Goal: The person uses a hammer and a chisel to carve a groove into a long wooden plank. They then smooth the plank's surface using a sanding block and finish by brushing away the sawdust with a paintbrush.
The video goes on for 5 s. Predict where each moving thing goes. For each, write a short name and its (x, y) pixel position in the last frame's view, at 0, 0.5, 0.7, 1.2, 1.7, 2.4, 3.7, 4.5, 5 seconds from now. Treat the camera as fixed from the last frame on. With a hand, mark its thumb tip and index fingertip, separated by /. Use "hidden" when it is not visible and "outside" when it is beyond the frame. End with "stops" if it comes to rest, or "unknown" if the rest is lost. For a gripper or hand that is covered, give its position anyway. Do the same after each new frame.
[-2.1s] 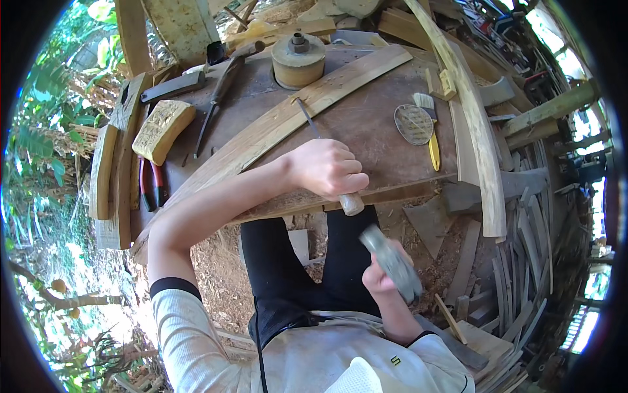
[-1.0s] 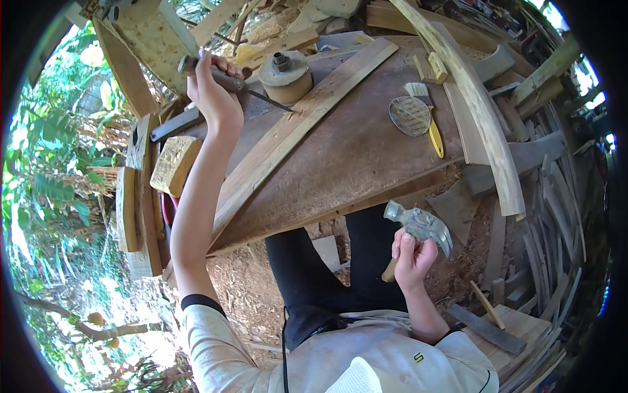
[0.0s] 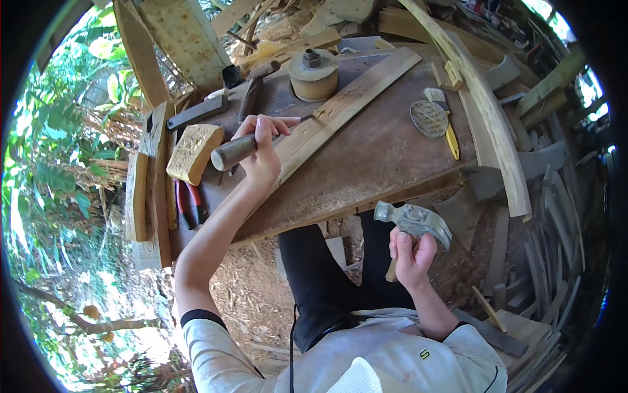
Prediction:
claw hammer with wooden handle: (407, 236) (394, 234) (399, 239) (405, 239) (400, 241) (398, 241) (332, 227) (281, 185) (307, 196)
chisel with wooden handle: (257, 140) (257, 145) (285, 147) (274, 155) (275, 159) (275, 166) (280, 162) (270, 157) (289, 151)
left hand: (261, 116)/(271, 133) (268, 122)/(270, 118) (298, 137)/(287, 122) (278, 163)/(277, 143) (276, 173)/(273, 147) (273, 177)/(275, 154) (289, 150)/(295, 147) (293, 150)/(292, 139) (298, 144)/(302, 139)
right hand: (399, 233)/(398, 230) (385, 232)/(385, 231) (390, 234)/(389, 234) (398, 235)/(398, 238) (392, 235)/(393, 238) (382, 245)/(385, 227) (321, 231)/(291, 205) (258, 214)/(236, 206) (277, 222)/(254, 211)

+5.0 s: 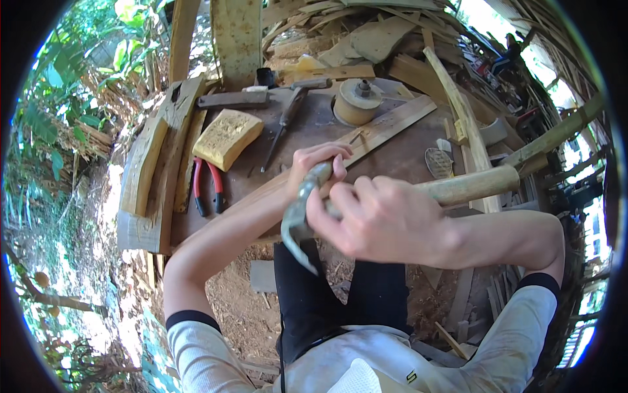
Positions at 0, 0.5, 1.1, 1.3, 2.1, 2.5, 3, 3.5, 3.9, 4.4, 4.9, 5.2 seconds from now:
claw hammer with wooden handle: (378, 200) (387, 206) (387, 228) (390, 227) (416, 199) (398, 183) (391, 191) stops
chisel with wooden handle: (330, 163) (333, 164) (340, 166) (339, 167) (330, 174) (309, 182) (337, 103) (368, 91) (370, 97) (385, 111) (377, 115) (371, 113)
left hand: (340, 159)/(345, 156) (344, 161)/(349, 156) (352, 159)/(356, 154) (351, 155)/(354, 151) (341, 164)/(345, 163) (305, 174)/(312, 178) (340, 59)/(338, 72) (390, 64)/(381, 58) (388, 51)/(382, 53) (409, 64)/(401, 70) (401, 74)/(395, 59) (409, 72)/(400, 58)
right hand: (340, 220)/(323, 205) (352, 223)/(336, 207) (362, 230)/(346, 215) (365, 239)/(347, 226) (387, 207)/(388, 185) (389, 148)/(379, 152) (385, 149)/(375, 163) stops

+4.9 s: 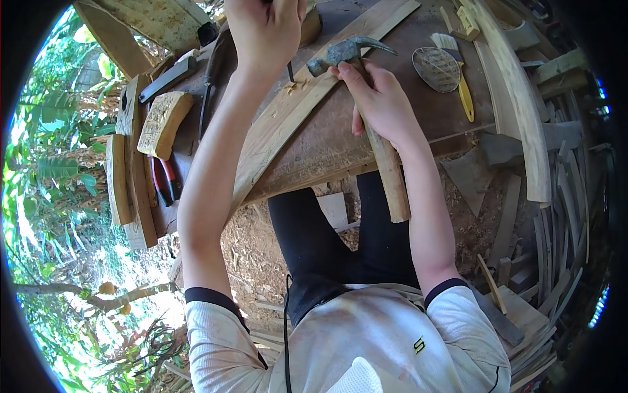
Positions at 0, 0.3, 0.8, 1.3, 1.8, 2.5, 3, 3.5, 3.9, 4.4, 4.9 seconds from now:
claw hammer with wooden handle: (375, 122) (375, 118) (376, 120) (377, 119) (377, 119) (482, 46) (490, 30) (496, 53) (494, 61) hidden hidden
chisel with wooden handle: (282, 29) (283, 29) (291, 33) (304, 34) (303, 34) outside outside outside (330, 7) (321, 2) outside
right hand: (342, 65)/(342, 81) (342, 64)/(342, 80) (343, 63)/(342, 81) (346, 63)/(346, 81) (345, 63)/(342, 76) outside outside outside outside outside outside

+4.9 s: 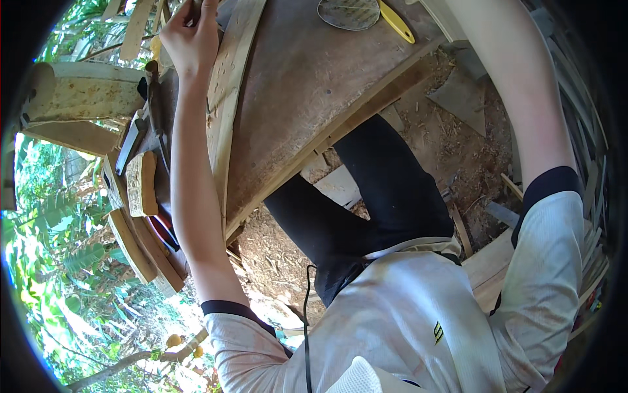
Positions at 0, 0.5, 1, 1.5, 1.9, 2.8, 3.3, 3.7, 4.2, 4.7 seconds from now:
claw hammer with wooden handle: hidden hidden hidden hidden (312, 45) (290, 96) (292, 94) (290, 95) (379, 139) (407, 253)
chisel with wooden handle: (194, 20) (201, 22) (201, 24) (204, 26) (180, 57) (249, 189) (276, 188) (264, 186) (267, 177) (264, 173)
left hand: outside/(214, 1) outside/(216, 3) outside/(217, 8) (227, 2)/(219, 12) outside/(190, 18) (301, 196)/(291, 182) (329, 210)/(309, 205) (324, 194)/(287, 205) (318, 174)/(287, 192) (311, 167)/(284, 188)
right hand: outside outside outside outside outside (235, 61)/(244, 75) (240, 58)/(249, 72) (237, 59)/(246, 73) (381, 128)/(362, 109) (407, 283)/(399, 260)

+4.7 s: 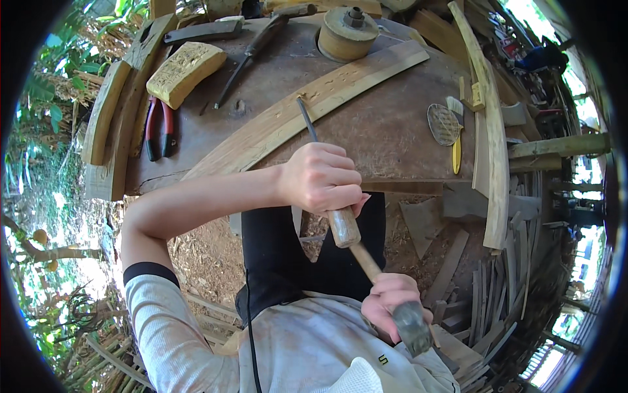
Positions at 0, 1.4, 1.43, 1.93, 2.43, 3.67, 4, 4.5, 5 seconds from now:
claw hammer with wooden handle: (390, 295) (392, 285) (395, 287) (387, 282) (376, 249) (343, 153) (337, 153) (335, 152) (341, 153)
chisel with wooden handle: (327, 172) (331, 167) (332, 168) (333, 162) (330, 155) (256, 83) (258, 84) (257, 84) (247, 77)
left hand: (366, 197)/(335, 195) (369, 185)/(341, 188) (369, 185)/(342, 188) (370, 178)/(342, 180) (364, 155)/(343, 166) (271, 96)/(294, 83) (276, 97)/(287, 83) (280, 87)/(301, 75) (282, 86)/(277, 76)
right hand: (380, 317)/(381, 298) (377, 300)/(389, 275) (381, 303)/(393, 278) (352, 282)/(377, 271) (345, 243)/(354, 233) (339, 102)/(335, 118) (329, 101)/(330, 113) (330, 98)/(329, 109) (334, 97)/(332, 111)

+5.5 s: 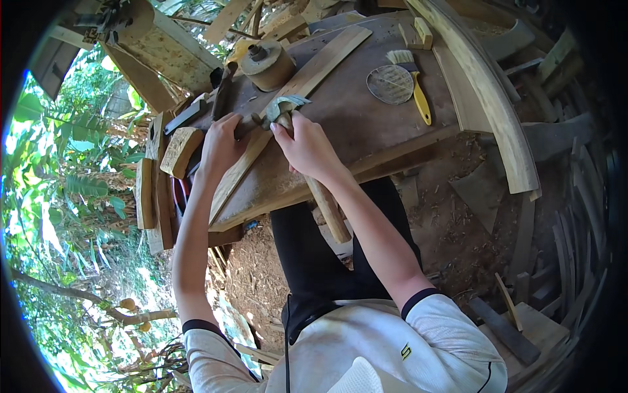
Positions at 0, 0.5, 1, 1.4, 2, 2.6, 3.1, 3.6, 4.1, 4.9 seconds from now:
claw hammer with wooden handle: (307, 165) (309, 161) (317, 154) (292, 192) (179, 190) (171, 178) (165, 182) (193, 147) (192, 146) (167, 172)
chisel with wooden handle: (231, 136) (229, 123) stops
left hand: (245, 132)/(240, 124) (250, 117)/(244, 102) (254, 162)/(242, 140) (309, 247)/(303, 230) (188, 205)/(198, 208) (168, 186)/(171, 188) (166, 237)/(178, 231) (229, 195)/(199, 187) (250, 157)/(192, 150) (177, 222)/(164, 209)
right hand: (273, 125)/(285, 133) (275, 124)/(285, 131) (291, 113)/(291, 120) (289, 166)/(281, 152) (368, 96)/(380, 75) (378, 86)/(377, 75) stops

